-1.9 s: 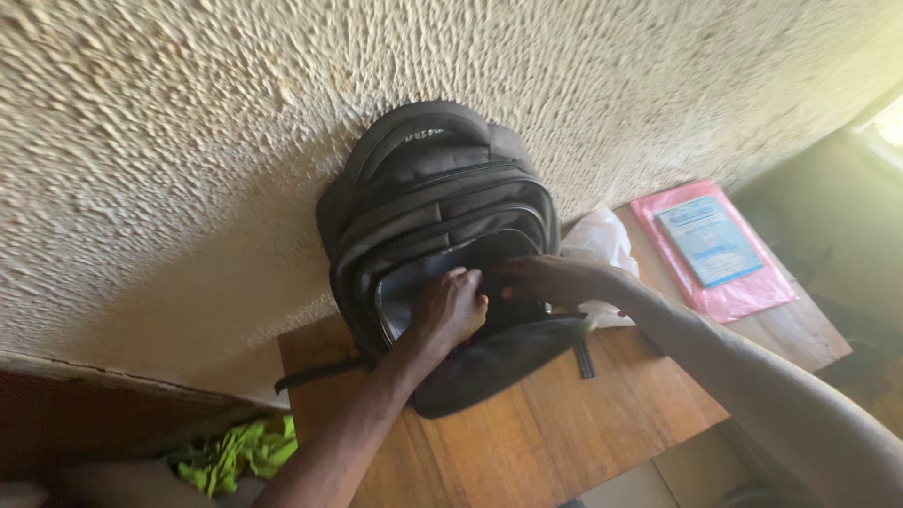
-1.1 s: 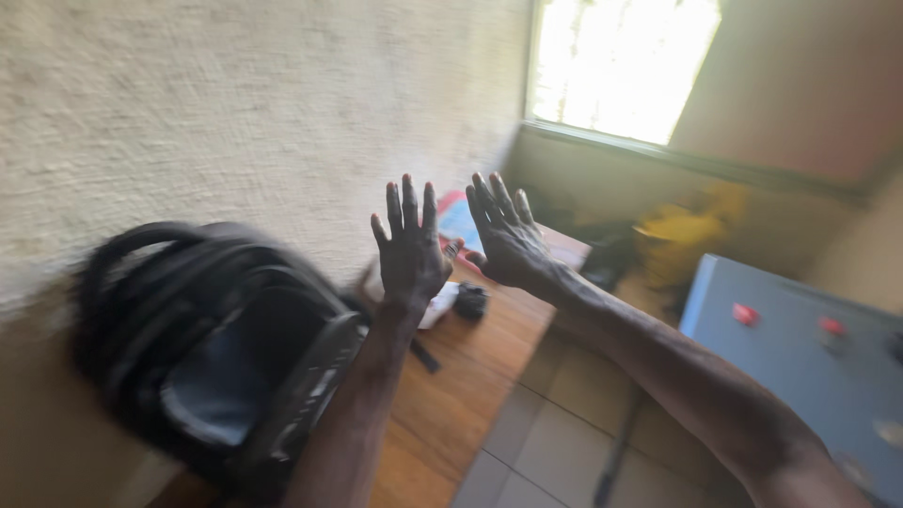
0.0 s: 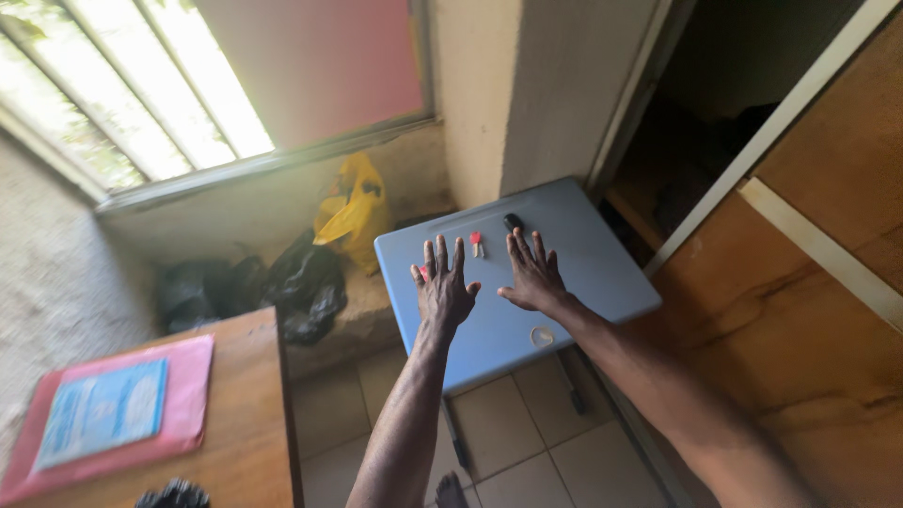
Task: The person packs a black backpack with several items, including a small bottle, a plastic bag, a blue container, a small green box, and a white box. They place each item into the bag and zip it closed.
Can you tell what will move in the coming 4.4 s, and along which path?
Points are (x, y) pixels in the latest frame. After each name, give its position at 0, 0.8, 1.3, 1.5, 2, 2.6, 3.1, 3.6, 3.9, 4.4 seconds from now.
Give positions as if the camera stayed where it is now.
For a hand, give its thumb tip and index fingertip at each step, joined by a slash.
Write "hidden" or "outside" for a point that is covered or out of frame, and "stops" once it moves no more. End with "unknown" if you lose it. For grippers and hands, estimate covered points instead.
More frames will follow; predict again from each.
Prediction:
small black earbud case: (512, 223) (512, 223) (512, 226) (511, 224) (460, 188) (400, 217) (382, 245) (349, 260) (296, 305) outside
left hand: (478, 287)/(457, 238) (485, 224)/(489, 188) (493, 205)/(496, 182) (490, 198)/(493, 175) (455, 163)/(452, 159) (384, 215)/(383, 200) (359, 258)/(359, 239) (322, 276)/(321, 254) (278, 320)/(268, 306) outside
right hand: (502, 294)/(513, 236) (516, 236)/(530, 198) (505, 211)/(518, 194) (506, 206)/(514, 191) (462, 168)/(457, 157) (392, 188)/(384, 191) (373, 219)/(363, 228) (342, 271)/(323, 249) (295, 324)/(272, 299) outside

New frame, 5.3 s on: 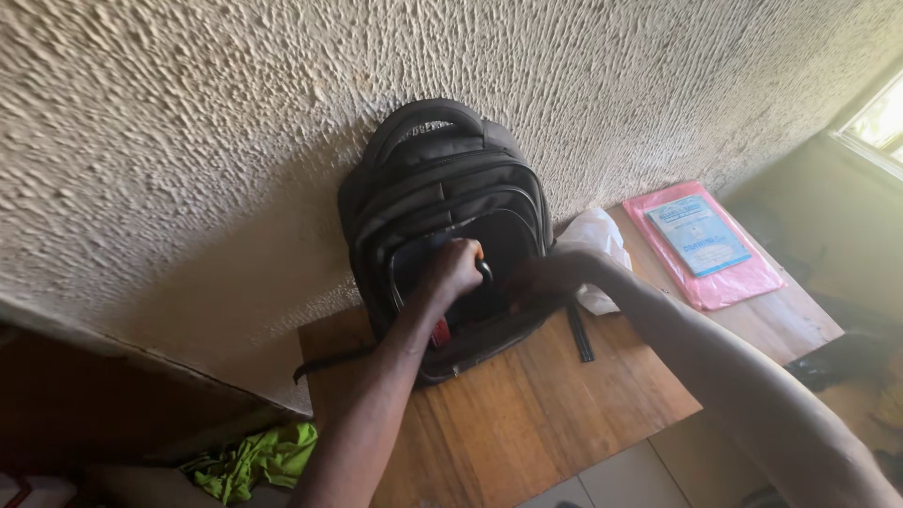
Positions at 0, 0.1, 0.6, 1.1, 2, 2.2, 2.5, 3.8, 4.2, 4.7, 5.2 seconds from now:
black backpack: (449, 237) (453, 241) (458, 276) (455, 280) (442, 255) (437, 243) (411, 244) stops
left hand: (474, 265)/(480, 256) (478, 276)/(486, 266) (493, 306)/(495, 300) (498, 312)/(497, 304) (516, 259)/(518, 240) (547, 235)/(546, 213) (659, 251)/(663, 191) outside outside outside outside
right hand: (512, 313)/(501, 299) (522, 330)/(515, 318) (520, 346)/(519, 343) (511, 328)/(508, 328) (527, 279)/(513, 267) (549, 252)/(534, 234) (661, 256)/(688, 203) outside outside outside outside

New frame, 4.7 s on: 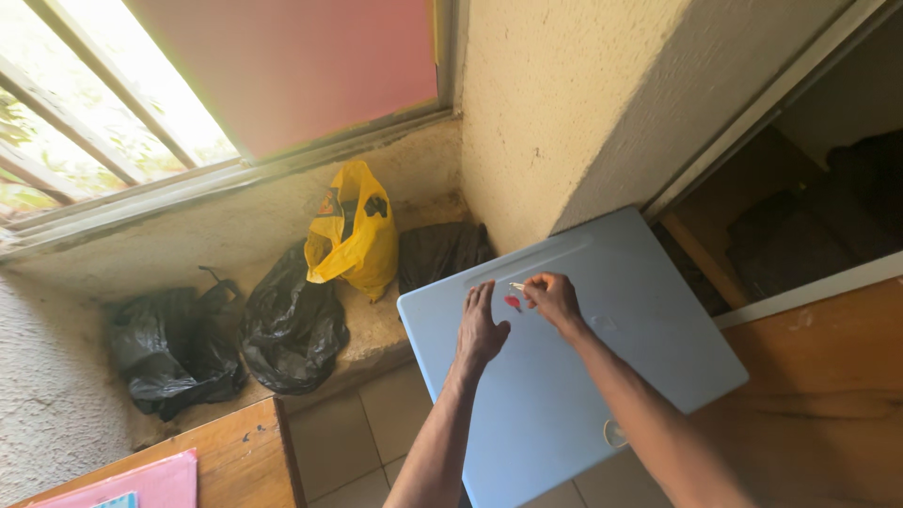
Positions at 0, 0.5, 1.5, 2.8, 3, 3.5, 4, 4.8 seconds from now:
keys with red tag: (515, 296) (475, 288) outside outside outside hidden hidden hidden
left hand: (504, 326)/(488, 282) (469, 305)/(475, 296) outside unknown
right hand: (526, 288)/(525, 291) (494, 251)/(498, 269) outside outside outside outside outside outside

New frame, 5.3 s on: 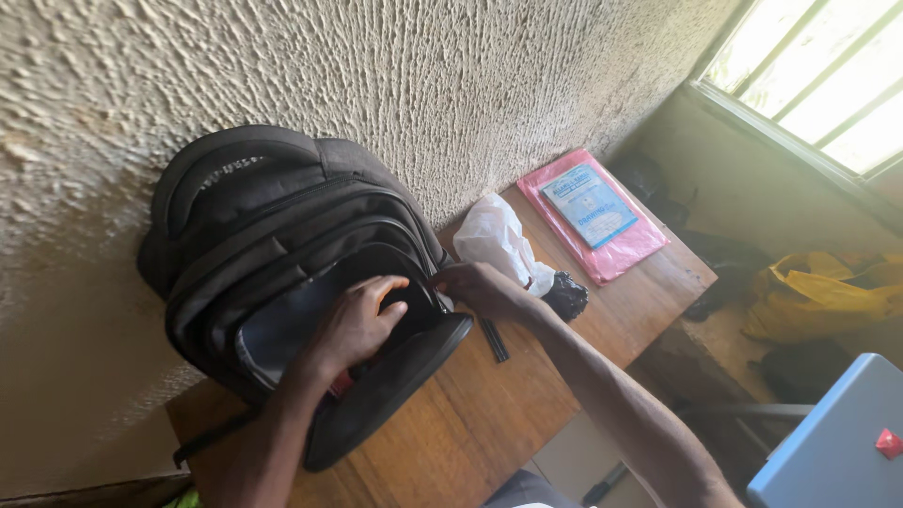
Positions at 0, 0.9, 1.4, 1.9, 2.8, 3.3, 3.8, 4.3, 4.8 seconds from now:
black backpack: (303, 289) (309, 283) (309, 283) (309, 283) (309, 283) (314, 268) (334, 281) (337, 289) (322, 266)
small black plastic bundle: (564, 296) (556, 288) (575, 289) (579, 198) (494, 138) (333, 278) (367, 343) (413, 326) (424, 327)
left hand: (405, 300)/(408, 277) (543, 319)/(538, 310) (565, 303)/(556, 303) (570, 200)/(571, 193) (500, 199)/(449, 115) (323, 320)/(290, 264) (353, 352)/(351, 323) (403, 334)/(404, 309) (412, 322)/(421, 308)
right hand: (443, 291)/(432, 286) (550, 291)/(568, 264) (573, 285)/(573, 279) (614, 199)/(594, 188) (501, 141)/(496, 132) (395, 324)/(389, 319) (419, 376)/(401, 359) (425, 343)/(419, 336) (470, 267)/(454, 276)

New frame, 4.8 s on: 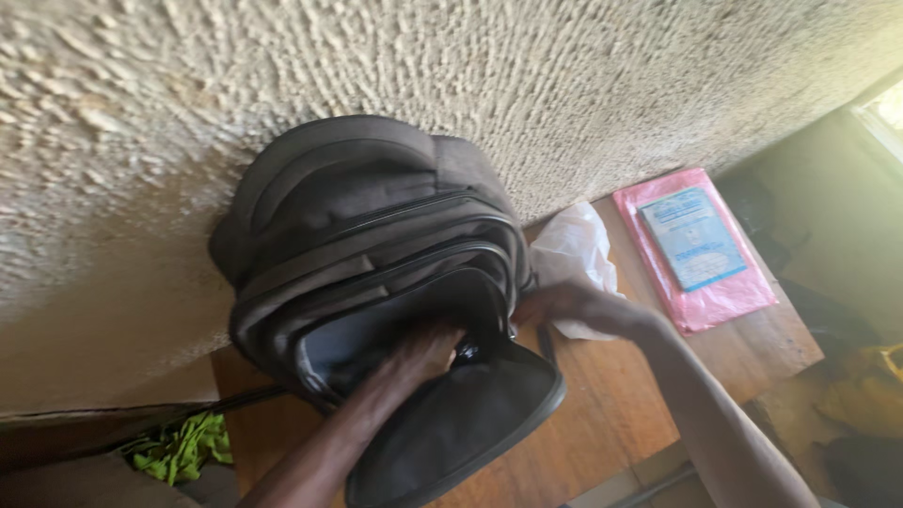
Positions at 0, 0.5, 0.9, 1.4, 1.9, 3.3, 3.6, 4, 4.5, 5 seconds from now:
white plastic bag: (574, 258) (574, 258) (578, 275) (587, 277) (687, 251) (720, 306) (787, 289) (798, 293) (724, 277) (656, 255)
maroon cloth cap: hidden hidden hidden hidden hidden (654, 314) (663, 289) (688, 293) (636, 283) hidden
left hand: (457, 346)/(470, 331) (665, 363)/(652, 328) (605, 325)/(591, 334) (569, 316)/(571, 323) (637, 304)/(629, 279) (649, 313)/(624, 264) (606, 300)/(583, 264) (611, 294)/(593, 265) (648, 285)/(637, 261) (604, 264)/(613, 256)
right hand: (542, 316)/(519, 317) (602, 254)/(613, 255) (576, 235)/(601, 222) (598, 230)/(588, 237) (775, 205)/(733, 181) (819, 293)/(790, 261) (887, 295)/(863, 270) (884, 308)/(860, 286) (808, 282)/(794, 240) (771, 346)/(777, 250)

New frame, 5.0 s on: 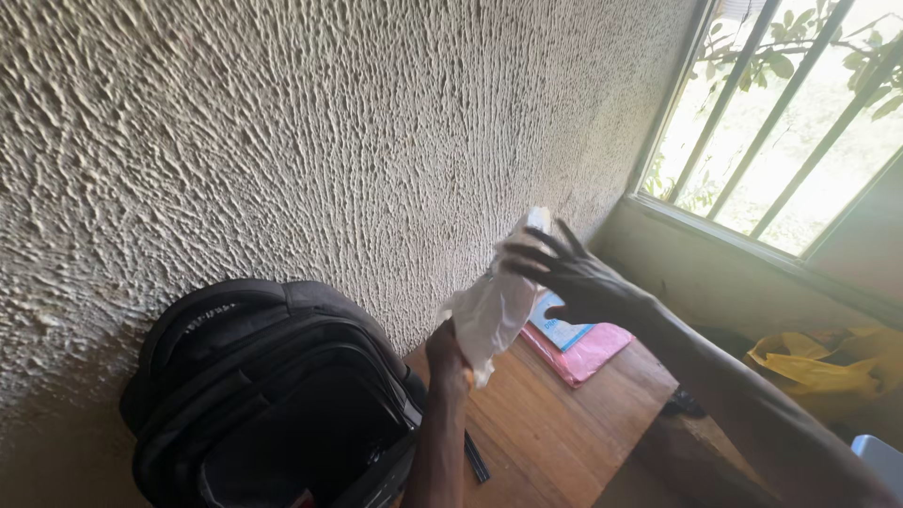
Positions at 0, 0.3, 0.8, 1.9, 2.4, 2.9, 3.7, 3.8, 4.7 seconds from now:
black backpack: (275, 402) (275, 402) (275, 402) (275, 402) (275, 402) (275, 402) (275, 402) (275, 402) (313, 404)
white plastic bag: (494, 303) (499, 295) (517, 339) (517, 333) (512, 290) (394, 323) (326, 453) (326, 455) (317, 451)
left hand: (461, 322)/(470, 316) (456, 297)/(462, 302) (537, 309)/(504, 270) (492, 283)/(459, 255) (472, 296)/(427, 292) (345, 338)/(312, 297) (288, 461)/(275, 433) (292, 457)/(274, 434) outside/(334, 507)
right hand: (548, 323)/(502, 265) (527, 318)/(514, 289) (539, 310)/(523, 298) (508, 284)/(489, 255) (556, 251)/(544, 239) (471, 289)/(454, 282) (398, 437)/(397, 441) (396, 435)/(397, 435) (445, 420)/(433, 408)

